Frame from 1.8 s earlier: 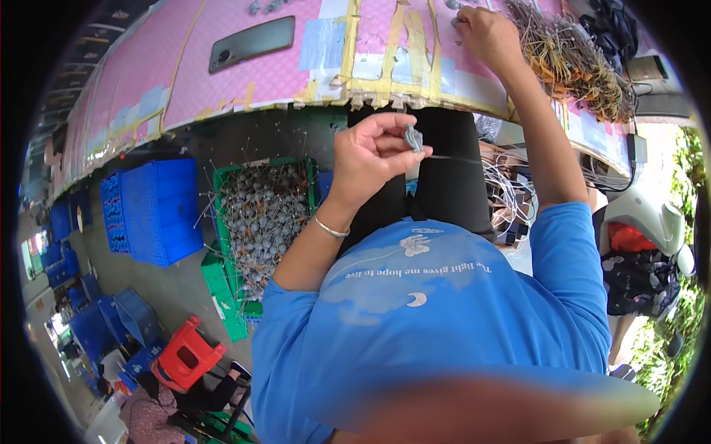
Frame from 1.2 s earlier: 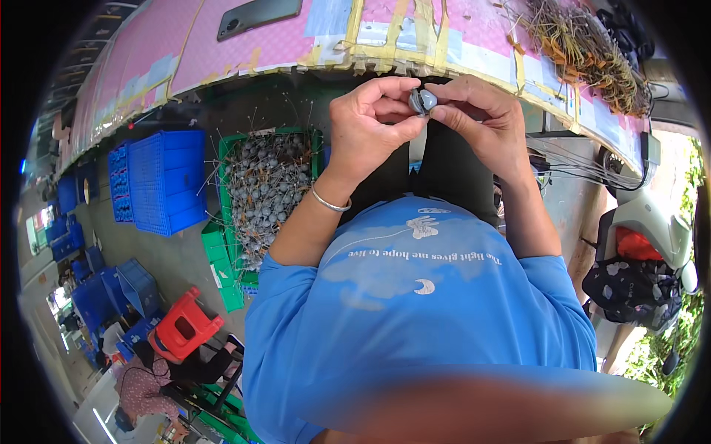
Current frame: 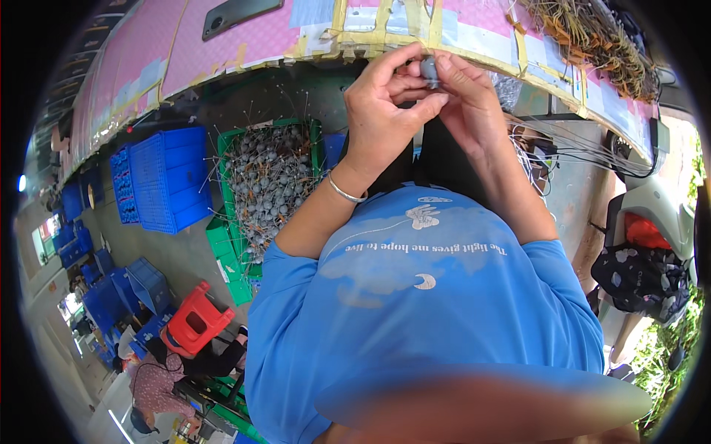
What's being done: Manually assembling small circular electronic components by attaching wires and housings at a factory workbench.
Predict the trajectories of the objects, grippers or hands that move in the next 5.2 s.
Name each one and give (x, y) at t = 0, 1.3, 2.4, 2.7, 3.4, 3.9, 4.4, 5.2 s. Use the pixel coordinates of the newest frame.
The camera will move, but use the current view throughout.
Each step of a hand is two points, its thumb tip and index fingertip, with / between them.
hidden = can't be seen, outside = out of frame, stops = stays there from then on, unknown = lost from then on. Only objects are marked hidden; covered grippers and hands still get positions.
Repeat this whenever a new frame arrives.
grey round housing with wire attached: (428, 70) (304, 162) hidden hidden hidden hidden hidden hidden
grey domed cap: (431, 69) (305, 159) hidden hidden hidden hidden hidden hidden
grey round housing half: hidden hidden hidden hidden outside (402, 73) (400, 79) (429, 109)
thin grey wire with orange section: hidden hidden hidden (505, 4) (538, 53) (421, 81) (414, 105) (444, 140)
left hand: (439, 96)/(424, 54) (306, 183)/(293, 171) (444, 61)/(450, 48) outside outside (407, 82)/(404, 57) (389, 76)/(397, 59) (421, 99)/(430, 91)
right hand: (445, 63)/(421, 57) (379, 120)/(358, 105) (513, 14)/(520, 9) (494, 33)/(496, 28) (545, 52)/(551, 42) (434, 84)/(434, 77) (426, 112)/(429, 108) (440, 73)/(424, 71)

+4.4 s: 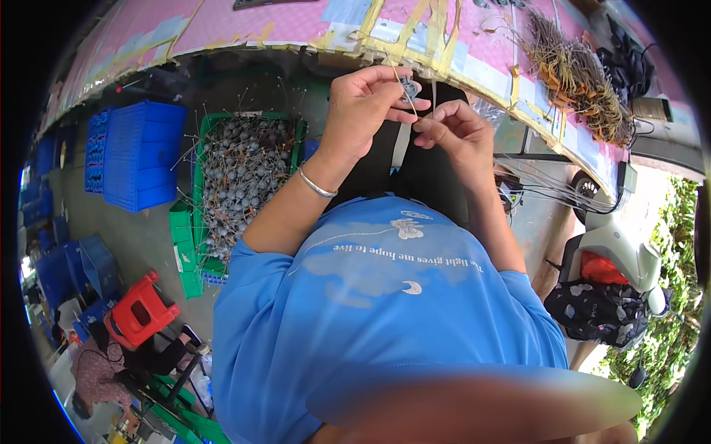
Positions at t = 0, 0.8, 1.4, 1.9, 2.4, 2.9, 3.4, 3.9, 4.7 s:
grey round housing half: (410, 90) (431, 120) (423, 101) (419, 108) (397, 85) (408, 103) (437, 103) (435, 86) (399, 113)
thin grey wire with orange section: (417, 115) (439, 150) (442, 128) (438, 125) (422, 109) (431, 136) (443, 131) (430, 140) (410, 155)
grey domed cap: hidden hidden hidden (477, 3) (411, 71) (418, 100) (440, 102) (437, 85) (402, 112)
left hand: (402, 85)/(411, 72) (427, 110)/(436, 105) (426, 118)/(427, 84) (420, 123)/(422, 92) (405, 102)/(396, 70) (413, 116)/(411, 84) (430, 118)/(436, 81) (442, 110)/(433, 74) (391, 125)/(385, 112)
right hand: (425, 124)/(428, 121) (446, 91)/(433, 88) (428, 70)/(416, 65) (483, 4)/(487, 3) (424, 80)/(419, 63) (427, 112)/(423, 96) (457, 99)/(441, 86) (454, 82)/(435, 75) (423, 112)/(407, 103)

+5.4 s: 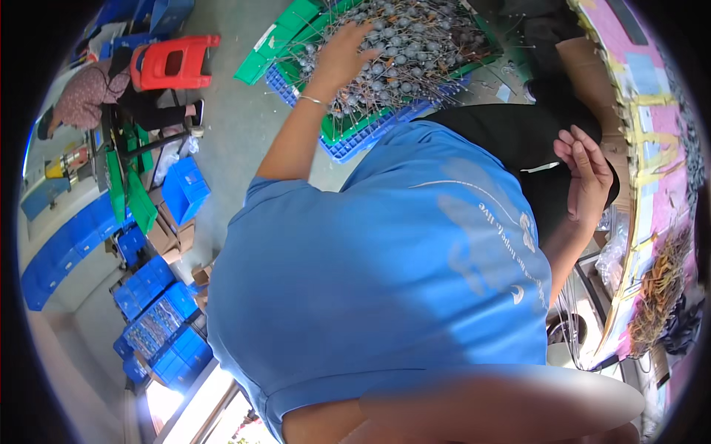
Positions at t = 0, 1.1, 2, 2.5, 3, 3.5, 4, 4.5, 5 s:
grey round housing half: hidden hidden hidden hidden hidden hidden (653, 74) (618, 174) (616, 166)
thin grey wire with orange section: hidden hidden hidden hidden hidden (653, 239) (620, 242) (618, 196) (600, 188)
left hand: (382, 55)/(376, 31) (339, 119)/(351, 90) (360, 54)/(365, 34) (341, 53)/(353, 38) (617, 86)/(629, 86) unknown
right hand: (579, 146)/(575, 129) (554, 138)/(548, 126) (555, 141)/(549, 127) (551, 147)/(548, 135) (662, 221)/(666, 227) (638, 241)/(642, 238) (615, 253)/(614, 253) (612, 212)/(619, 208) (590, 202)/(598, 201)

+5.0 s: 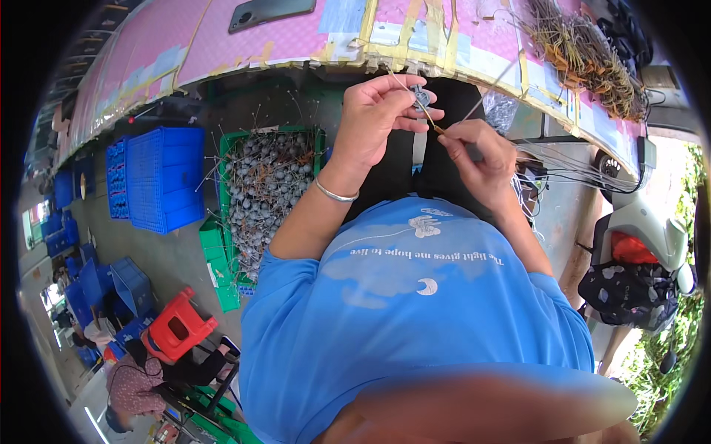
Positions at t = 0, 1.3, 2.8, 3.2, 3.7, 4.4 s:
grey round housing half: (420, 98) (437, 106) (410, 116) (394, 103) (407, 114) (435, 102)
thin grey wire with orange section: (435, 127) (441, 143) (440, 142) (424, 123) (384, 87) (438, 84)
grey domed cap: hidden hidden outside (409, 89) (413, 111) (437, 101)
left hand: (412, 92)/(423, 81) (440, 121)/(437, 87) (415, 130)/(407, 99) (403, 117)/(391, 86) (408, 125)/(408, 98) (438, 127)/(428, 79)
right hand: (448, 141)/(448, 134) (437, 83)/(428, 84) outside (420, 97)/(414, 80) (423, 119)/(415, 106) (448, 98)/(425, 90)

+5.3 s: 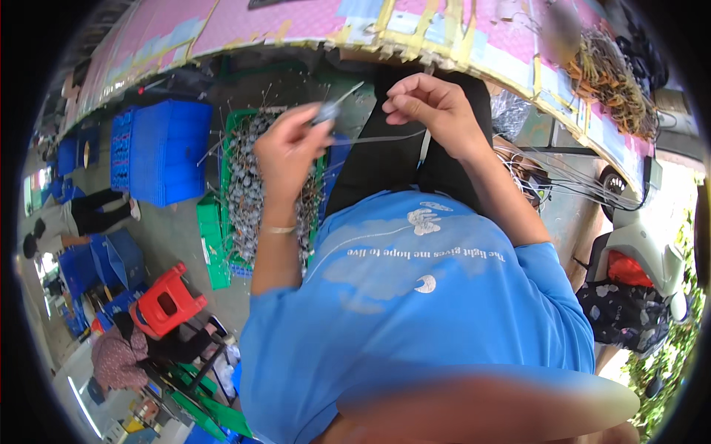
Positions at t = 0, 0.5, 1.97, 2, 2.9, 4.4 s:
grey round housing half: hidden hidden (431, 76) (432, 76) (450, 104) (394, 81)
thin grey wire with orange section: hidden (523, 15) (439, 105) (439, 106) (456, 141) (419, 84)
left hand: (324, 127)/(317, 112) (304, 85)/(294, 66) (423, 71)/(433, 62) (422, 70)/(433, 63) (446, 94)/(455, 92) (404, 96)/(392, 66)
right hand: (401, 97)/(393, 95) (497, 20)/(508, 25) (450, 109)/(457, 107) (450, 110)/(456, 108) (467, 77)/(455, 76) (407, 39)/(405, 23)

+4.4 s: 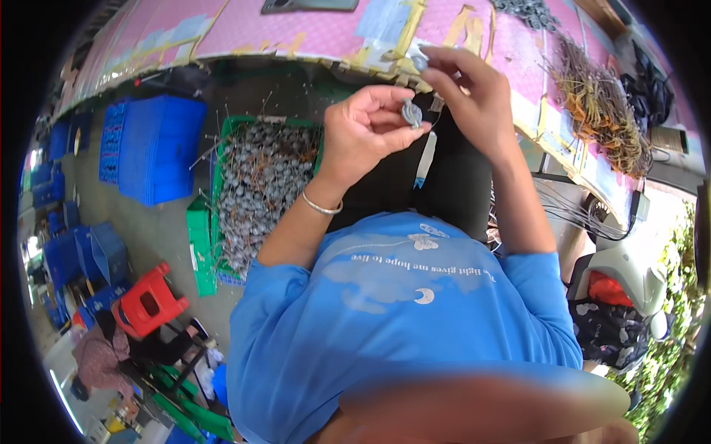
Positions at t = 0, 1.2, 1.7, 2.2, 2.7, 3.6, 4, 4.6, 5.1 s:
grey round housing half: (411, 113) (458, 122) (446, 122) (277, 132) hidden hidden hidden hidden hidden
thin grey wire with orange section: (434, 120) (465, 107) (452, 146) (295, 164) hidden hidden hidden hidden hidden
grey domed cap: (420, 61) (461, 121) (448, 121) (279, 131) hidden hidden hidden hidden hidden
grey round housing half: hidden hidden hidden hidden hidden outside (422, 84) (438, 130) (447, 148)
thin grey wire with orange section: hidden hidden hidden hidden hidden (556, 89) (502, 64) (466, 106) (473, 138)
left hand: (418, 130)/(410, 97) (453, 146)/(461, 106) (440, 136)/(433, 119) (266, 138)/(254, 129) (326, 5)/outside outside (428, 87)/(430, 77) (438, 131)/(439, 122) (447, 153)/(454, 135)
right hand: (429, 71)/(429, 54) (474, 120)/(452, 106) (471, 114)/(465, 108) (426, 127)/(416, 123) (401, 150)/(396, 147) (547, 96)/(556, 97) (492, 71)/(490, 76) (468, 117)/(457, 120) (480, 148)/(474, 147)

